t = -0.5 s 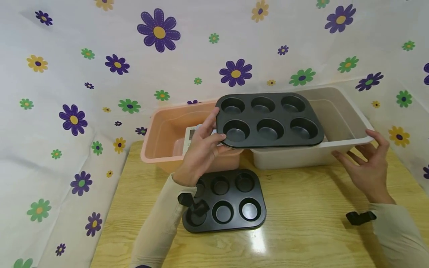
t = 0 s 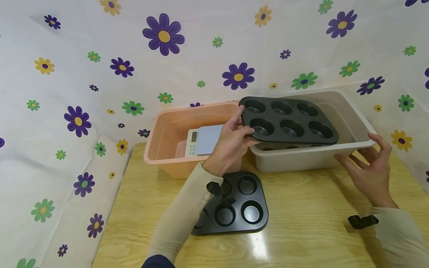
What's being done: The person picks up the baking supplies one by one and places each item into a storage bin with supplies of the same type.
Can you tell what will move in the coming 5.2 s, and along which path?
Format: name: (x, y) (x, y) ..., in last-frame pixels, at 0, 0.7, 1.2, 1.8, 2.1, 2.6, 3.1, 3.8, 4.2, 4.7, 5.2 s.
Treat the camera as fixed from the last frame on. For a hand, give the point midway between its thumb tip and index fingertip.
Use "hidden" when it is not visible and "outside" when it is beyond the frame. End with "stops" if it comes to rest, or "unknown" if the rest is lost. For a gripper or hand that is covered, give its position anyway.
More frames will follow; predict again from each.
black six-cup muffin tin: (287, 119) (299, 124) (301, 126) (292, 141) stops
left hand: (248, 118) (266, 115) (272, 116) (275, 115) (266, 119) (253, 132) (241, 137) (217, 160) (202, 172) (184, 187) (184, 198)

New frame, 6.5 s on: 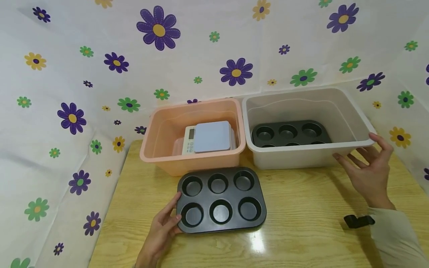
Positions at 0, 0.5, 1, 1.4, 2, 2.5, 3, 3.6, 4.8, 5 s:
black six-cup muffin tin: (220, 198) (217, 196) (218, 193) (228, 191) (241, 159) (257, 134) (276, 121) (290, 121) (302, 117) (305, 118)
left hand: (184, 201) (176, 202) (174, 200) (181, 195) (193, 168) (207, 143) (226, 127) (246, 121) (268, 112) (273, 112)

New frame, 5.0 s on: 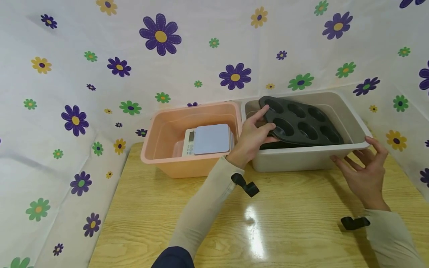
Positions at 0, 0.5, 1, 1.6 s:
black six-cup muffin tin: (302, 121) (302, 128) (291, 139) (291, 139)
left hand: (271, 115) (277, 119) (283, 127) (272, 129)

